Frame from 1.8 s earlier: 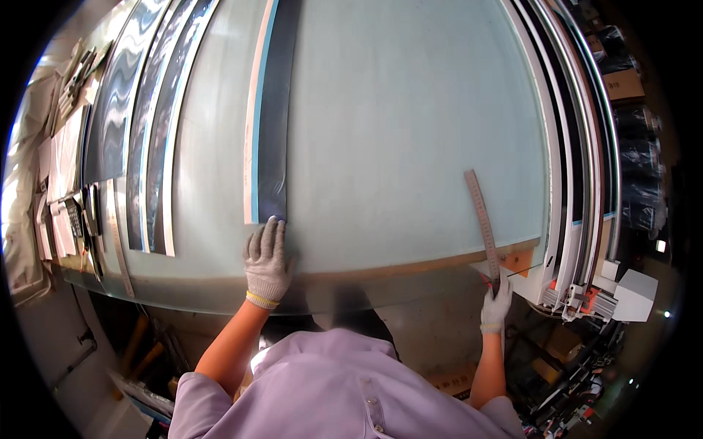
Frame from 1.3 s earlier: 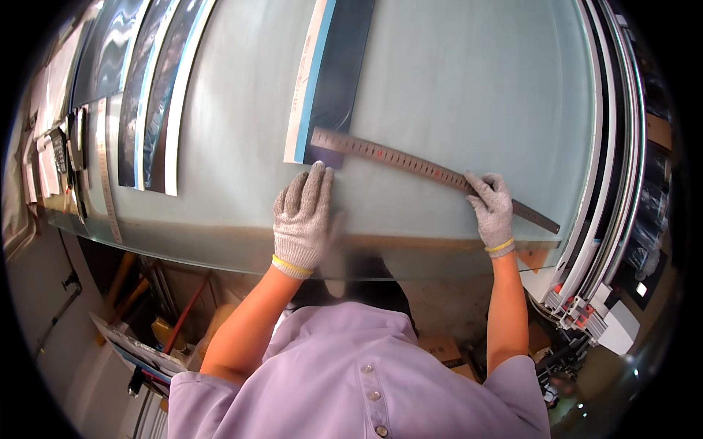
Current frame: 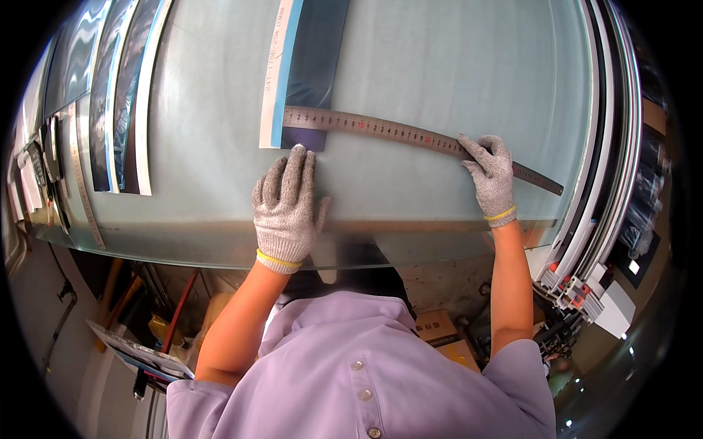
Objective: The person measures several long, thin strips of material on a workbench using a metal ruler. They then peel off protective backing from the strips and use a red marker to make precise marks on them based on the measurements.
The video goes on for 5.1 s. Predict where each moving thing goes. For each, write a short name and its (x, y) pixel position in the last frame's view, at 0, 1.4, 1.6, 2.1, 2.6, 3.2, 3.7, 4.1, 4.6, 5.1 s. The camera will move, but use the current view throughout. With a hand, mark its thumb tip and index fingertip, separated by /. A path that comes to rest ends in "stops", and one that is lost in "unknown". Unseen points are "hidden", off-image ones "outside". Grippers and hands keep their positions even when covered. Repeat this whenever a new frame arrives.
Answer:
long steel ruler with red markings: (434, 140) (441, 143) (449, 146) (445, 182) (369, 138) (237, 102) (245, 85) (248, 79) (243, 94) (242, 100)
right hand: (464, 164)/(462, 138) (464, 163)/(459, 137) (463, 160)/(459, 136) (433, 183)/(426, 163) (458, 191)/(481, 176) (465, 200)/(479, 195) (461, 201)/(475, 198) (458, 201)/(472, 198) (461, 200)/(475, 196) (466, 199)/(480, 195)

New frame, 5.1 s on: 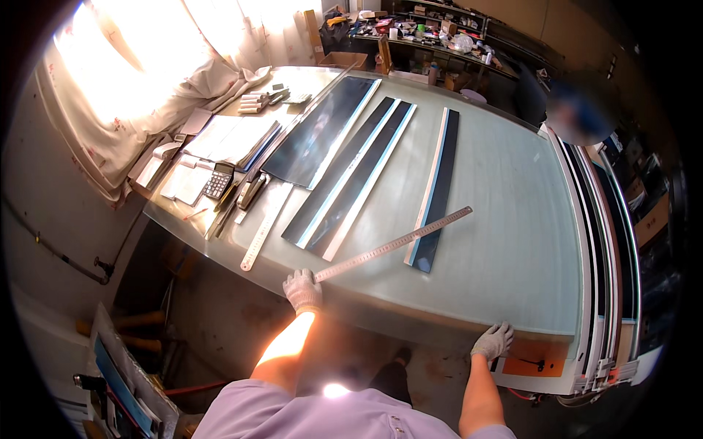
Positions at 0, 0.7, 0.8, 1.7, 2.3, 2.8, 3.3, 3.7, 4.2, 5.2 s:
long steel ruler with red markings: (394, 244) (397, 242) (395, 242) (371, 210) (336, 198) stops
left hand: (314, 279)/(310, 278) (312, 280)/(309, 277) (312, 279)/(308, 277) (300, 279)/(295, 275) (379, 259)/(365, 244) (422, 268)/(409, 262) (399, 262)/(394, 263) (391, 276)/(389, 278) stops
right hand: (498, 326)/(507, 323) (496, 327)/(506, 323) (496, 327)/(505, 323) (494, 326)/(503, 324) (493, 327)/(503, 325) (492, 329)/(503, 326) (490, 326)/(500, 323) (489, 326)/(499, 322) (488, 311)/(501, 307) (489, 308)/(501, 305)

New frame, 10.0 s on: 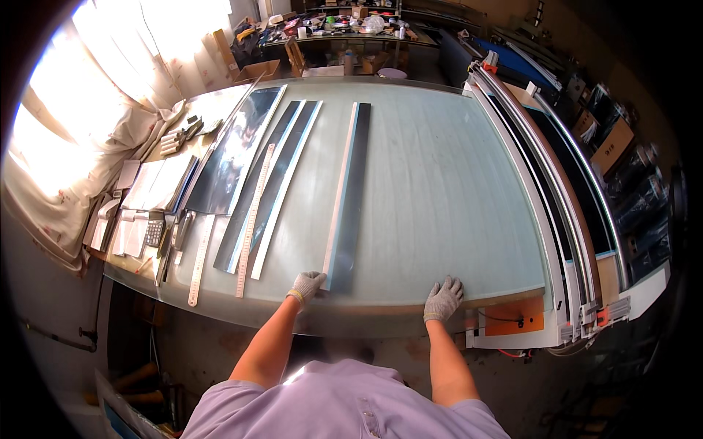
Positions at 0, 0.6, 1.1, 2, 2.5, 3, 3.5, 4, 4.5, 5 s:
left hand: (325, 273)/(327, 278) (325, 273)/(326, 278) (326, 274)/(327, 278) (326, 274)/(326, 278) (326, 274)/(326, 278) (326, 275)/(326, 277) (330, 284)/(332, 286) (336, 286)/(337, 290) stops

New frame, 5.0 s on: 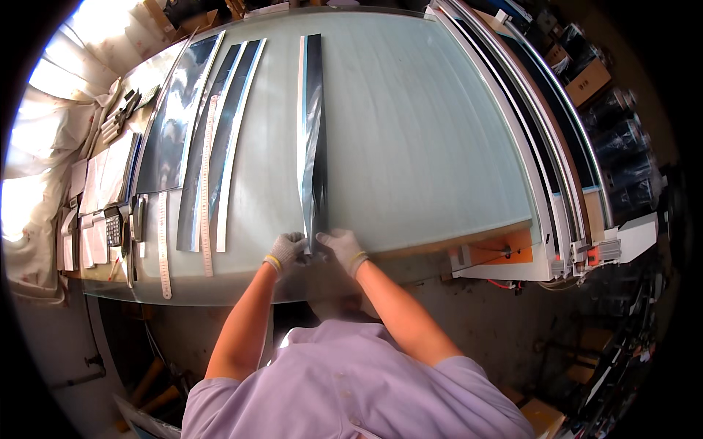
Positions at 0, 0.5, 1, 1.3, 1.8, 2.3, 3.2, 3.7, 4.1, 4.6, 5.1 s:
left hand: (309, 236)/(312, 243) (301, 229)/(291, 234) (324, 223)/(300, 217) (318, 223)/(307, 220) (313, 228)/(312, 228) (332, 232)/(323, 230) (324, 228)/(317, 229) stops
right hand: (319, 234)/(319, 239) (314, 236)/(320, 243) (313, 235)/(319, 244) (318, 235)/(322, 245) (323, 237)/(326, 240) (333, 234)/(332, 228) (332, 234)/(329, 225) (333, 234)/(330, 226) (333, 235)/(330, 229) (332, 233)/(332, 231) (341, 238)/(347, 244)

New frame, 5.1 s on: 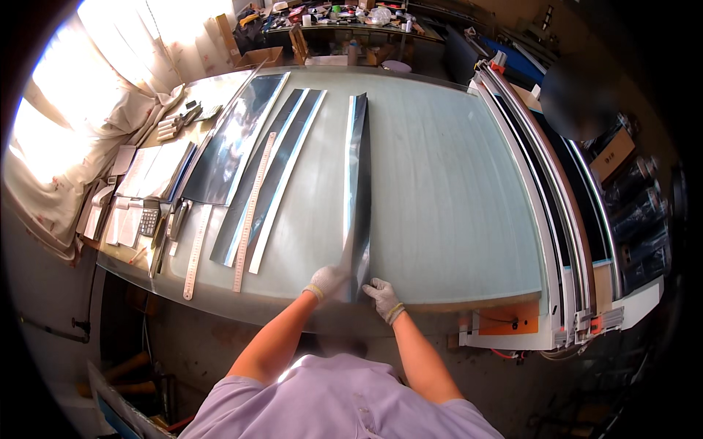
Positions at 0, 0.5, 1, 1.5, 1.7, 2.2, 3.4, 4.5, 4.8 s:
right hand: (364, 286)/(367, 293) (360, 286)/(366, 291) (359, 285)/(367, 291) (358, 283)/(376, 294) (358, 283)/(376, 293) (359, 282)/(375, 293) (363, 285)/(363, 288) (355, 280)/(357, 276) (357, 279)/(356, 273)

